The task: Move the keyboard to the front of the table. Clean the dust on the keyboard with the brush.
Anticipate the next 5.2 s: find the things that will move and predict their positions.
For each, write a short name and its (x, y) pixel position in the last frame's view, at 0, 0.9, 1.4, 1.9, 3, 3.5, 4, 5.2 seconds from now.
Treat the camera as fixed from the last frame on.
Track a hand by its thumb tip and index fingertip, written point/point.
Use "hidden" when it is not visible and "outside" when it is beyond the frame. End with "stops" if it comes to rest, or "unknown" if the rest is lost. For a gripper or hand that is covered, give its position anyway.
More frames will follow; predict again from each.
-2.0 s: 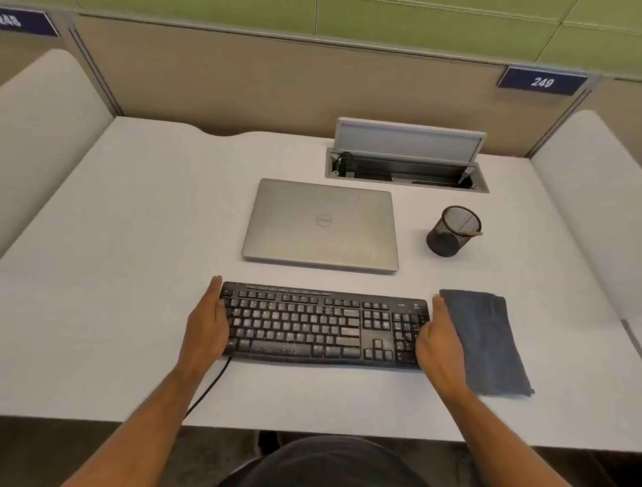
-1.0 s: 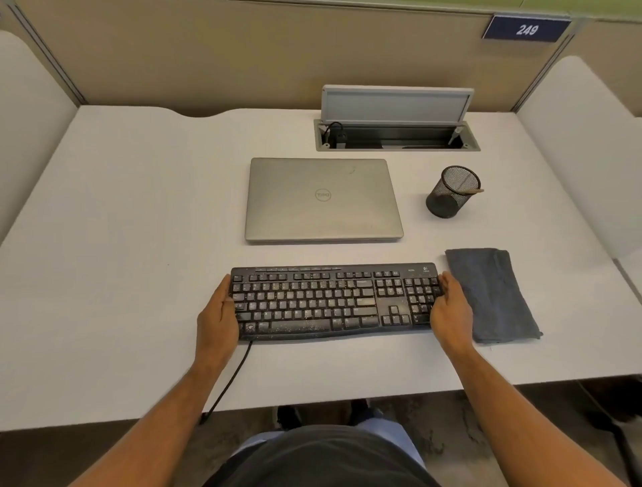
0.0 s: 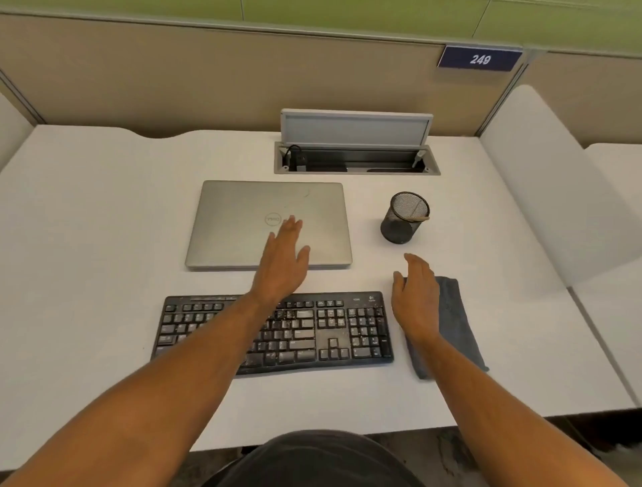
small wooden-handled brush: (414, 219) (414, 219) (411, 219) (421, 209) (319, 259) (248, 277) (192, 271) (180, 275)
left hand: (304, 245)/(296, 218) (410, 228)/(401, 182) (410, 224)/(403, 183) (411, 222)/(404, 180) (266, 259)/(262, 231) (158, 297)/(165, 282) (144, 314)/(153, 303) (147, 327)/(156, 304)
right hand: (399, 274)/(407, 258) (425, 230)/(421, 213) (422, 225)/(416, 218) (427, 217)/(424, 208) (328, 260)/(329, 255) (258, 269)/(256, 265) (200, 265)/(192, 262) (186, 258)/(185, 268)

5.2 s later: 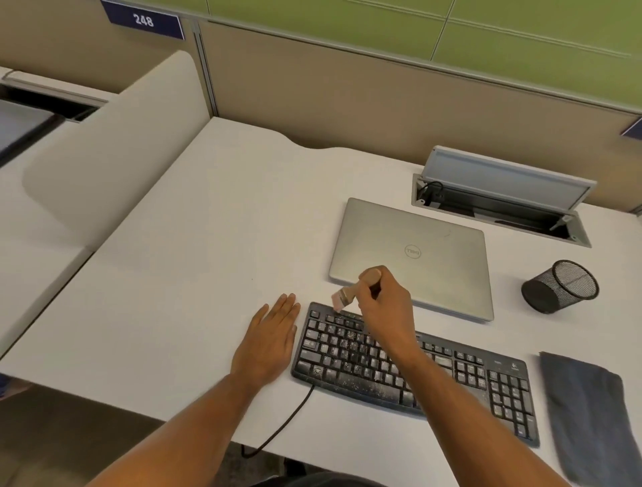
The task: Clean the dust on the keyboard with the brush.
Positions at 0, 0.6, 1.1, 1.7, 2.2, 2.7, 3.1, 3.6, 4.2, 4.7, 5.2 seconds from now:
small wooden-handled brush: (354, 291) (330, 290) (334, 298) (336, 300) (329, 305) (327, 302) (326, 303) (328, 310) (327, 304) (335, 308) (336, 308)
right hand: (363, 277)/(359, 286) (338, 278)/(333, 287) (344, 282)/(333, 291) (333, 297)/(334, 295) (325, 300)/(327, 302) (323, 296)/(326, 300) (322, 295)/(325, 301) (326, 295)/(328, 306) (331, 292)/(328, 300) (341, 289)/(337, 300) (339, 291)/(335, 301)

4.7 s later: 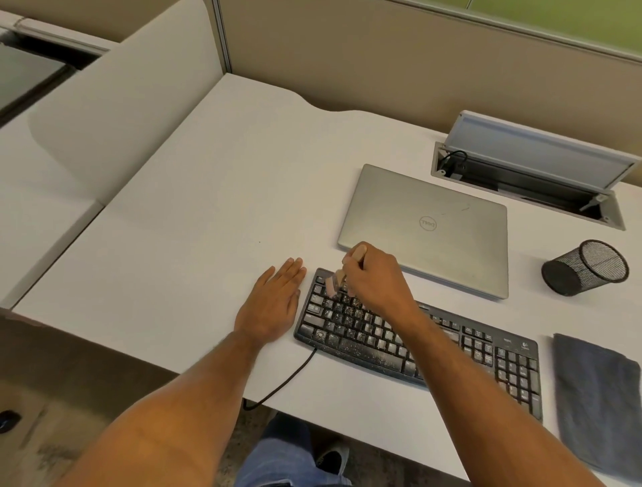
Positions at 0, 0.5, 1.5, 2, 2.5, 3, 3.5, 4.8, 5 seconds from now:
small wooden-handled brush: (342, 273) (343, 274) (339, 258) (342, 258) (352, 262) (348, 259) (350, 258) (366, 258) (364, 267)
right hand: (349, 254)/(344, 265) (347, 256)/(342, 267) (349, 242)/(339, 256) (346, 245)/(341, 258) (355, 244)/(351, 254) (355, 243)/(348, 253) (356, 243)/(353, 255) (367, 250)/(366, 256) (362, 256)/(361, 262)

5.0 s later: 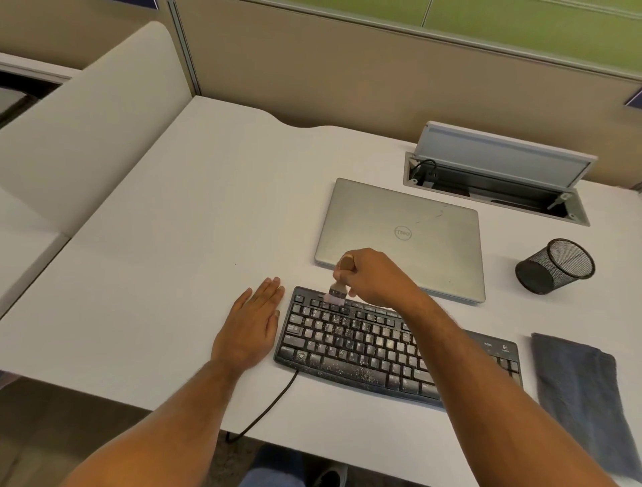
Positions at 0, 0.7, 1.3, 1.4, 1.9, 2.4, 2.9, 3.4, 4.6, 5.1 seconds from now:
small wooden-handled brush: (340, 283) (351, 296) (336, 279) (320, 278) (311, 279) (302, 281) (302, 280) (289, 305) (297, 286) (302, 279)
right hand: (337, 272)/(336, 278) (344, 267)/(349, 283) (338, 264)/(340, 276) (324, 262)/(322, 271) (302, 272)/(306, 281) (290, 270)/(299, 280) (287, 271)/(301, 278) (274, 289)/(289, 298) (285, 268)/(298, 278) (290, 263)/(302, 272)

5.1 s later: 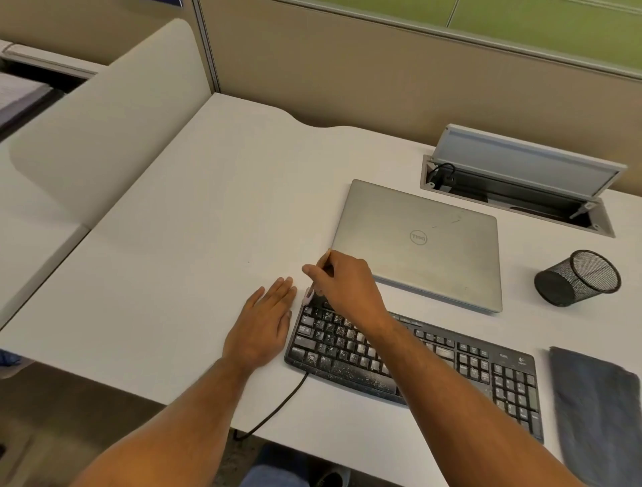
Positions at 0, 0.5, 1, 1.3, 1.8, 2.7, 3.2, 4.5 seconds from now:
small wooden-handled brush: (316, 280) (321, 269) (330, 282) (328, 281) (328, 275) (313, 283) (317, 285) (325, 290)
right hand: (305, 264)/(316, 274) (311, 261)/(320, 267) (332, 264)/(332, 279) (331, 265)/(331, 278) (326, 263)/(326, 276) (306, 276)/(309, 285) (311, 274)/(316, 284) (330, 270)/(331, 292)

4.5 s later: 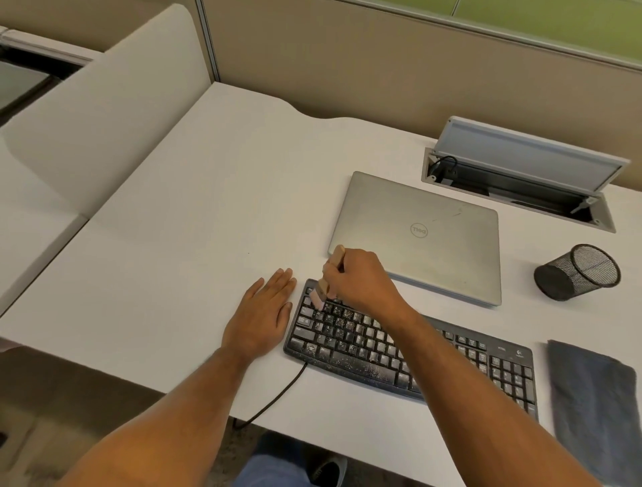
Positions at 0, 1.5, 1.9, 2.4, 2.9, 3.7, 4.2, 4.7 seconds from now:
small wooden-handled brush: (325, 281) (330, 289) (342, 277) (348, 285) (352, 294) (361, 281) (356, 291) (360, 284)
right hand: (330, 261)/(331, 283) (327, 283)/(331, 293) (348, 263)/(342, 274) (347, 270)/(345, 286) (347, 275)/(352, 293) (359, 269)/(358, 279) (351, 277)/(355, 293) (356, 270)/(359, 281)

